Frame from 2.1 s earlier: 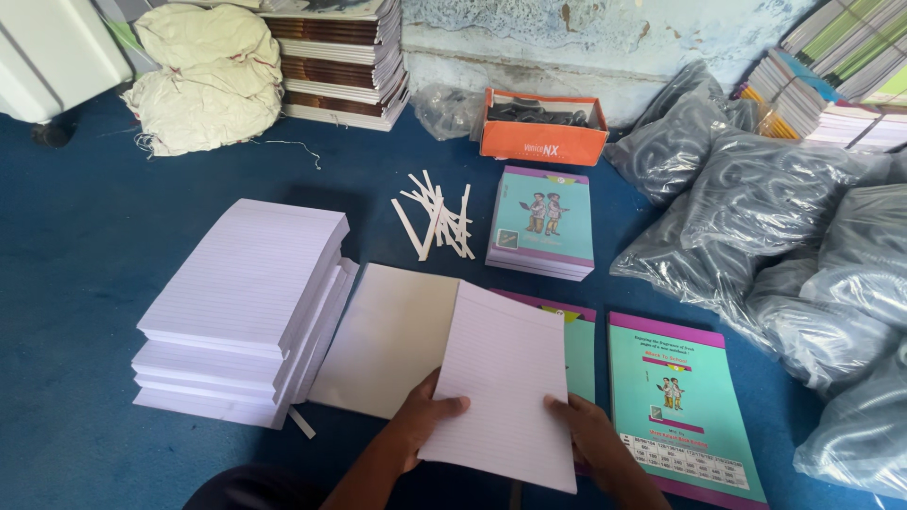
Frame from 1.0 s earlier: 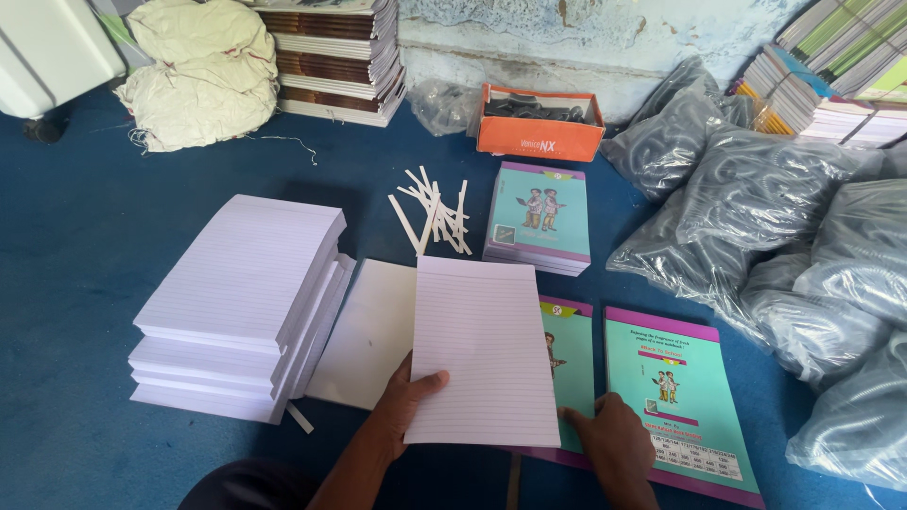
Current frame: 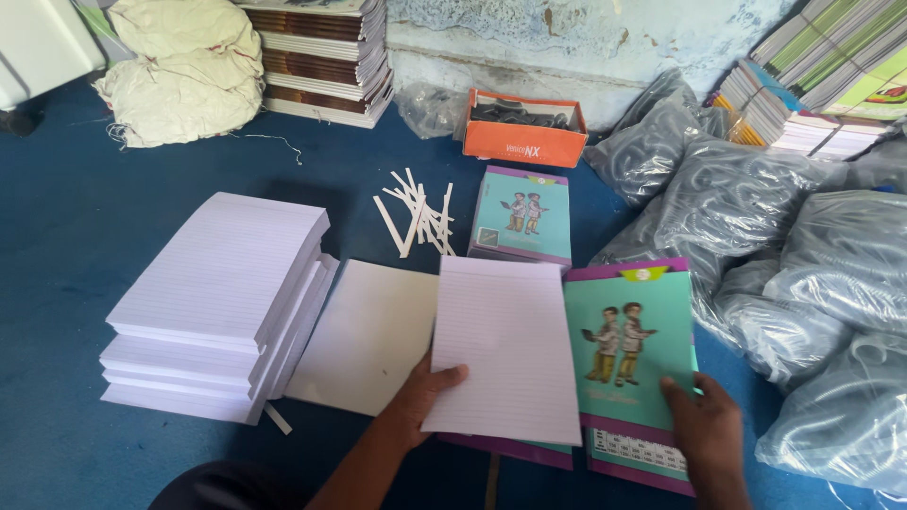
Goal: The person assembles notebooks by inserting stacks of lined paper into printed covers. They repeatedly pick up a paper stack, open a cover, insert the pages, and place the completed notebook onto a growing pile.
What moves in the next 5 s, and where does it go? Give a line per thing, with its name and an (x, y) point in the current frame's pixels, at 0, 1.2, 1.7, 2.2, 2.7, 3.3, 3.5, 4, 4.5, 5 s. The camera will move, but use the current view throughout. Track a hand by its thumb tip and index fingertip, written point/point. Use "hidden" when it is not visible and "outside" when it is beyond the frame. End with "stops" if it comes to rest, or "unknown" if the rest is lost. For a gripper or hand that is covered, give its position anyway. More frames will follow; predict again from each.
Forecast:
stack of lined paper: (502, 348) (485, 384) (469, 391) (516, 385) (516, 383) stops
teal front cover with two cartoon students: (621, 347) (560, 358) (537, 362) (524, 371) stops
teal back cover with printed table: (641, 443) (641, 443) (641, 443) (641, 443) (641, 443) (641, 443) (641, 443) (641, 443) (641, 443) (676, 405)
left hand: (469, 369)/(461, 347) (492, 384)/(475, 362) (460, 356)/(476, 370) (461, 356)/(471, 369) (458, 356)/(472, 370) (459, 357)/(471, 369) (458, 356)/(473, 368) (461, 354)/(473, 366) (491, 382)/(477, 355) (492, 384)/(476, 355)
right hand: (667, 383)/(678, 381) (608, 389)/(605, 386) (585, 392)/(585, 391) (562, 402)/(580, 405) (558, 405)/(584, 399) (557, 409)/(589, 396) (557, 407)/(588, 395) (552, 409)/(584, 423) (580, 389)/(602, 400) (583, 414)/(623, 410)

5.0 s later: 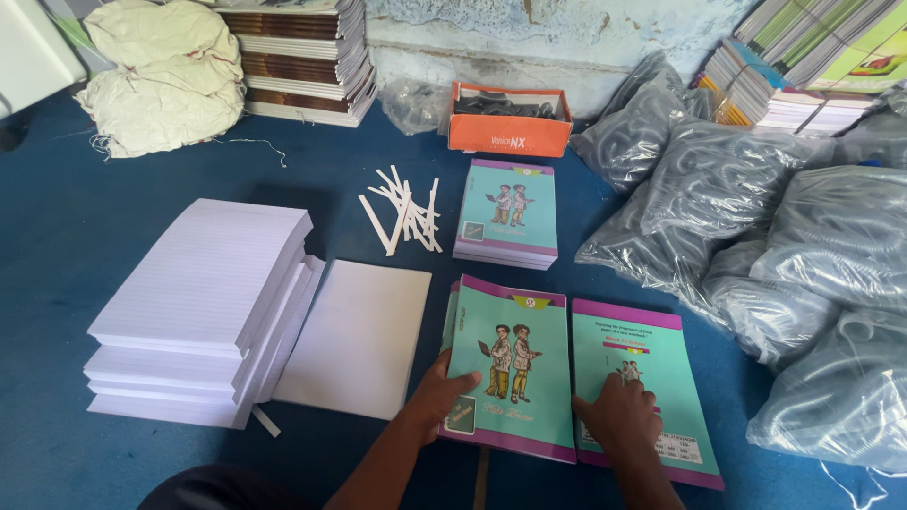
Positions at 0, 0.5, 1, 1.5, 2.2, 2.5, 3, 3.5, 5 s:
stack of lined paper: (509, 371) (512, 371) (511, 364) (458, 302) (492, 335) (502, 351) (507, 353) (505, 357) (511, 366)
teal front cover with two cartoon students: (510, 366) (513, 365) (511, 358) (456, 295) (492, 331) (502, 347) (506, 349) (505, 353) (511, 361)
teal back cover with printed table: (639, 388) (624, 384) (664, 351) (603, 335) (542, 424) (508, 444) (508, 444) (509, 448) hidden
left hand: (478, 377)/(464, 350) (479, 377)/(464, 350) (477, 375)/(467, 344) (421, 321)/(416, 300) (456, 351)/(447, 328) (468, 365)/(457, 342) (473, 369)/(463, 342) (471, 370)/(460, 344) (477, 374)/(455, 356)
right hand: (571, 403)/(611, 397) (612, 379)/(619, 394) (678, 357)/(680, 352) (660, 343)/(658, 324) (564, 388)/(572, 373) (564, 386)/(560, 376) (560, 383)/(562, 372) (574, 383)/(559, 372) (551, 385)/(553, 377)

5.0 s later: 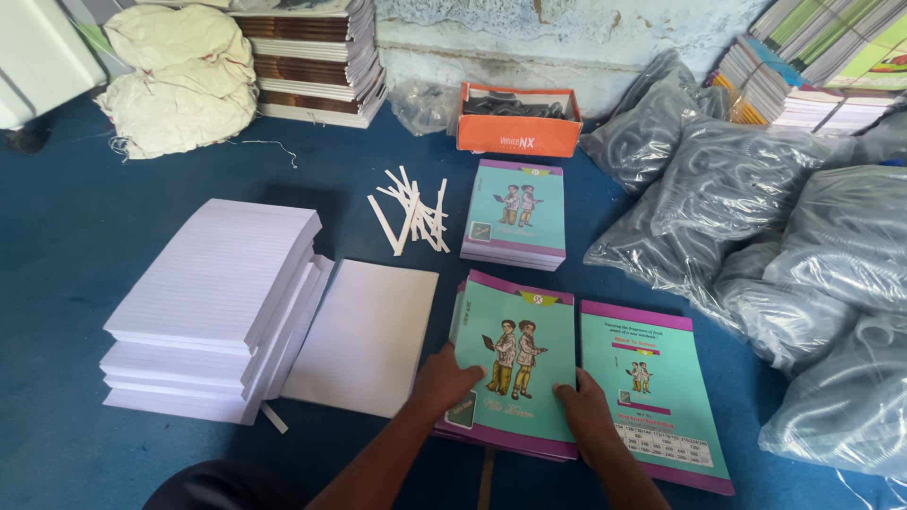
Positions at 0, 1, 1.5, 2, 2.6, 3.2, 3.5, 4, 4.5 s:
clear plastic sheet: (364, 336) (364, 336) (364, 338) (375, 337) (499, 355) (492, 361) (490, 358) (506, 361) (509, 361)
left hand: (482, 371)/(461, 353) (419, 392)/(383, 352) (395, 369)/(385, 380) (408, 345)/(409, 353) (522, 396)/(503, 394) (476, 364)/(464, 338) (434, 358)/(415, 334) (437, 377)/(432, 351) (453, 381)/(444, 353)

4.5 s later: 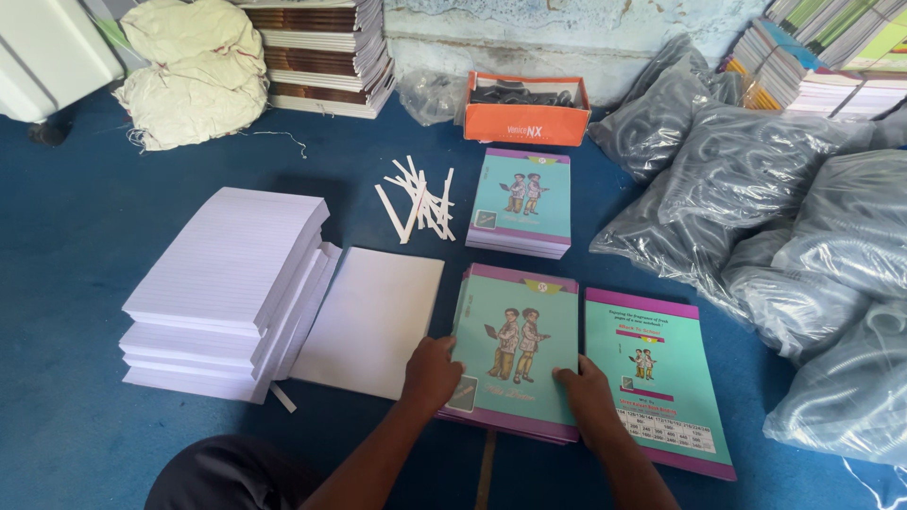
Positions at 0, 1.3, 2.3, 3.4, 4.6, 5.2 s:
stack of lined paper: (516, 351) (523, 299) (530, 317) stops
teal front cover with two cartoon students: (516, 347) (517, 313) (523, 331) stops
clear plastic sheet: (514, 346) (517, 313) (524, 332) stops
left hand: (461, 367)/(452, 340) (467, 293)/(418, 245) (446, 303)/(445, 287) (443, 313)/(436, 290) (448, 327)/(444, 308) (446, 321)/(453, 301)
right hand: (558, 370)/(565, 363) (550, 301)/(550, 275) (603, 330)/(613, 291) (588, 339)/(599, 323) (589, 350)/(596, 331) (596, 342)/(598, 328)

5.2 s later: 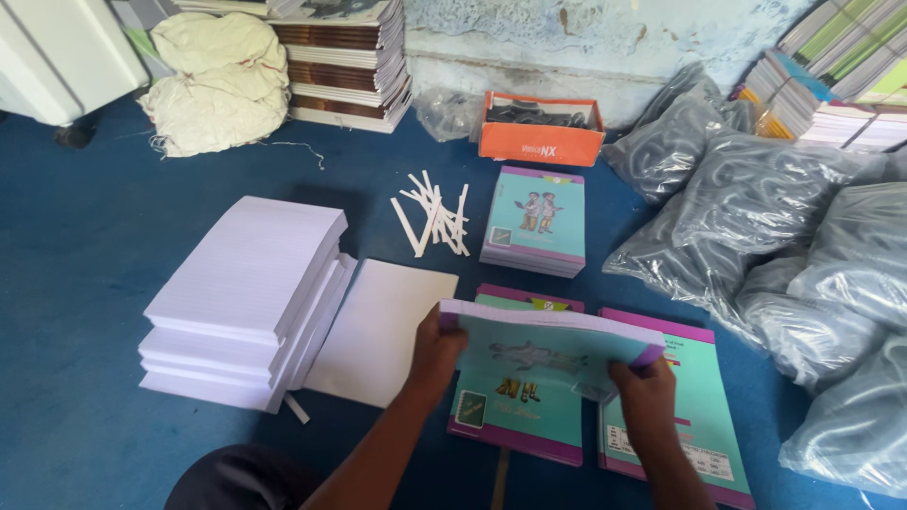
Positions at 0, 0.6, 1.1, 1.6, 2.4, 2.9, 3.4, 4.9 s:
stack of lined paper: (546, 339) (545, 337) (537, 337) (540, 344) (563, 326) (562, 315) (561, 322) (555, 322)
teal front cover with two cartoon students: (540, 357) (538, 358) (527, 357) (527, 360) (563, 334) (553, 333) stops
clear plastic sheet: (540, 357) (538, 358) (527, 357) (527, 360) (563, 334) (553, 333) stops
left hand: (463, 338)/(471, 318) (463, 341)/(471, 326) (463, 342)/(471, 325) (464, 339)/(470, 319) (510, 323)/(512, 309) (500, 323)/(494, 310) (501, 335)/(489, 308) (491, 342)/(481, 322)
right hand: (611, 364)/(614, 350) (623, 326)/(637, 280) (526, 351)/(531, 312) (520, 349)/(522, 333) (592, 321)/(593, 311) (581, 343)/(584, 340) (574, 349)/(598, 333) (593, 360)/(594, 344)

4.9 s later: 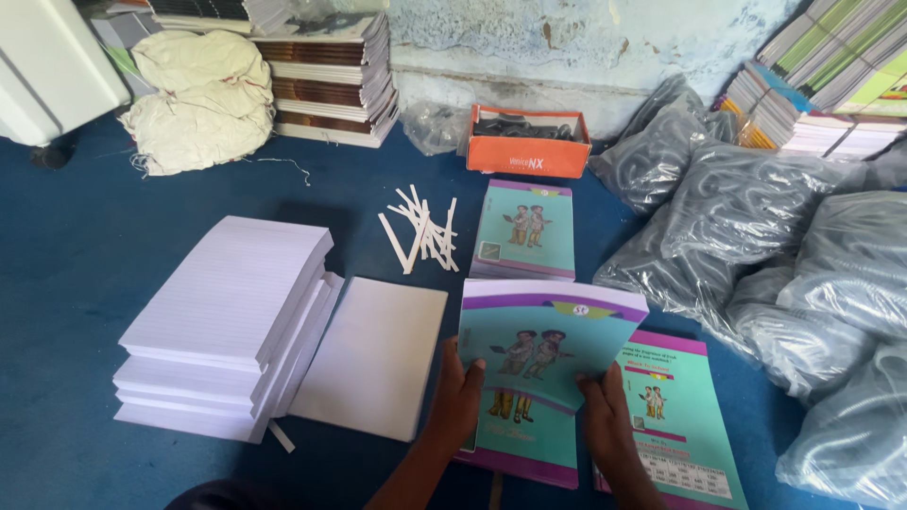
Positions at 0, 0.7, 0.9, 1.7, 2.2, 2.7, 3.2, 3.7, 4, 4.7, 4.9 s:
stack of lined paper: (544, 337) (545, 330) (543, 315) (541, 215) (534, 203) (531, 213) stops
teal front cover with two cartoon students: (536, 351) (539, 340) (539, 319) (541, 210) (535, 199) (531, 209) stops
clear plastic sheet: (536, 351) (539, 340) (539, 319) (541, 210) (535, 199) (531, 209) stops
left hand: (480, 359)/(470, 339) (484, 347)/(477, 330) (486, 328)/(483, 312) (503, 203)/(501, 202) (503, 193)/(499, 196) (500, 206)/(497, 207) (501, 211)/(499, 211) stops
right hand: (583, 375)/(584, 359) (591, 375)/(590, 356) (594, 353)/(591, 338) (589, 220)/(585, 223) (576, 203)/(571, 210) (569, 215)/(565, 220) (567, 222)/(566, 228) stops

